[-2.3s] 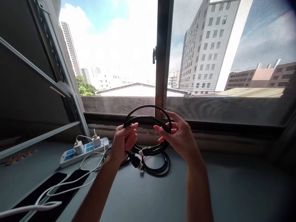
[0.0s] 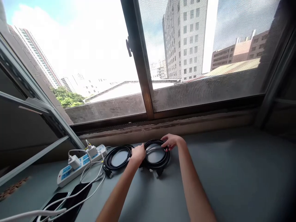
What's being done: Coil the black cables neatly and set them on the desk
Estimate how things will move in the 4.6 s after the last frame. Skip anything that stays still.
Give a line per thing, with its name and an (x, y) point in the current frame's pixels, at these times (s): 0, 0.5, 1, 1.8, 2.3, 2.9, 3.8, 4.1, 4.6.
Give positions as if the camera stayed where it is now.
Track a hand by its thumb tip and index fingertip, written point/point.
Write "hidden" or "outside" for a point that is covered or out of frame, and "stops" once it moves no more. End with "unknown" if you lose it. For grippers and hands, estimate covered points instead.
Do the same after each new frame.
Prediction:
left hand: (145, 151)/(144, 149) (168, 158)/(163, 153) (168, 165)/(165, 158) (172, 166)/(164, 160) (174, 160)/(163, 162) (163, 142)/(159, 156) (168, 155)/(165, 161) (169, 161)/(167, 164) (155, 147)/(151, 143)
right hand: (160, 148)/(160, 141) (163, 142)/(163, 138) (165, 147)/(165, 142) (168, 151)/(170, 151) (164, 149)/(165, 148) (163, 140)/(166, 143) (162, 137)/(163, 142) (164, 145)/(167, 149) (166, 144)/(167, 145)

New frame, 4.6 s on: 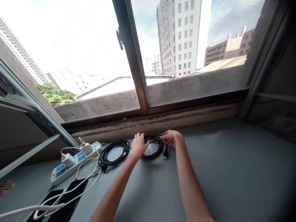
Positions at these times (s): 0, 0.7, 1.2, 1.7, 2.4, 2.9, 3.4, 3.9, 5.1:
black HDMI cable: (151, 147) (151, 146) (148, 146) (148, 147) (144, 150) (144, 150) (145, 153) (144, 153) (139, 163)
left hand: (150, 141)/(145, 138) (141, 142)/(142, 135) (142, 141)/(142, 134) (144, 134)/(142, 128) (163, 148)/(156, 141) (163, 148)/(158, 141) (143, 152)/(141, 149) (143, 150)/(140, 146) (117, 143)/(114, 141)
right hand: (160, 138)/(161, 139) (155, 136)/(156, 136) (147, 134)/(147, 133) (161, 120)/(158, 120) (161, 117)/(158, 116) (155, 136)/(157, 136) (156, 142)/(157, 137) (156, 142)/(156, 140) (145, 123)/(148, 125)

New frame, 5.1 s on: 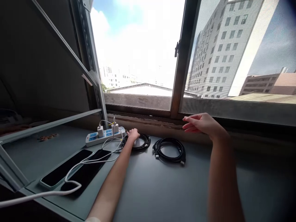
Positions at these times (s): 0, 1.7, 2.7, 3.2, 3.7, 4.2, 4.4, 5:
black HDMI cable: (137, 141) (151, 127) (180, 130) (183, 136) (176, 133) (165, 124) (163, 122) (176, 116)
left hand: (140, 133)/(137, 130) (157, 117)/(151, 118) (168, 115)/(167, 116) (179, 117)/(168, 120) (172, 112)/(169, 112) (152, 98)/(151, 97) (140, 94)/(140, 92) (130, 90)/(130, 90)
right hand: (183, 118)/(183, 122) (168, 116)/(168, 119) (195, 105)/(189, 100) (190, 105)/(184, 98) (184, 102)/(172, 102) (189, 115)/(186, 110) (201, 112)/(197, 114) (257, 99)/(252, 103)

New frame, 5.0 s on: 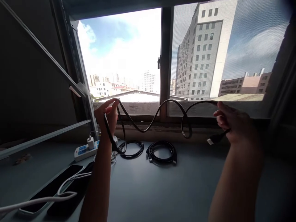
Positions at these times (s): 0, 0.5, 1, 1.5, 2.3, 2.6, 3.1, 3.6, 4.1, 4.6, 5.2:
black HDMI cable: (158, 120) (157, 124) (152, 128) (160, 130) (157, 135) (153, 128) (164, 122) (152, 110) (160, 111) (153, 120) (153, 117)
left hand: (120, 101)/(120, 101) (127, 101)/(127, 101) (135, 104)/(135, 101) (155, 118)/(152, 107) (152, 126)/(145, 115) (146, 123)/(145, 113) (152, 112)/(152, 118) (140, 106)/(132, 121) (153, 111)/(144, 122) (145, 110)/(138, 119) (142, 108)/(133, 123)
right hand: (215, 102)/(214, 105) (197, 106)/(196, 117) (174, 112)/(167, 123) (167, 112)/(164, 114) (152, 120)/(160, 127) (148, 135)/(148, 128) (164, 113)/(163, 115) (161, 113)/(159, 113) (172, 103)/(170, 116) (161, 111)/(163, 117) (159, 112)/(159, 121)

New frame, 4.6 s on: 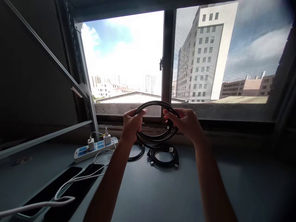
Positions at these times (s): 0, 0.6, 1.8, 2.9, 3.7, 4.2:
black HDMI cable: (156, 122) (156, 118) (160, 132) (159, 139) (163, 142) (165, 151)
left hand: (148, 111)/(140, 121) (144, 110)/(135, 124) (157, 120)/(145, 129) (153, 120)/(145, 123) (159, 138)/(160, 139) (158, 149)/(156, 143)

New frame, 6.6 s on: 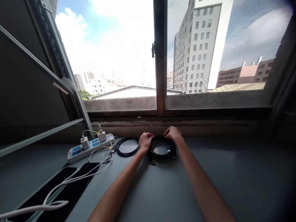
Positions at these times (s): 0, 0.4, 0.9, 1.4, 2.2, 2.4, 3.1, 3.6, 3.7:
left hand: (154, 136)/(154, 136) (152, 136)/(152, 138) (155, 140)/(155, 137) (154, 137)/(156, 137) (150, 128)/(149, 133) (147, 127)/(146, 131) (161, 144)/(160, 134) stops
right hand: (164, 134)/(166, 136) (163, 135)/(164, 136) (161, 135)/(163, 135) (162, 134)/(163, 135) (168, 109)/(167, 112) (169, 109)/(166, 114) (163, 138)/(166, 141) (166, 145)/(169, 147) (165, 146)/(169, 148)

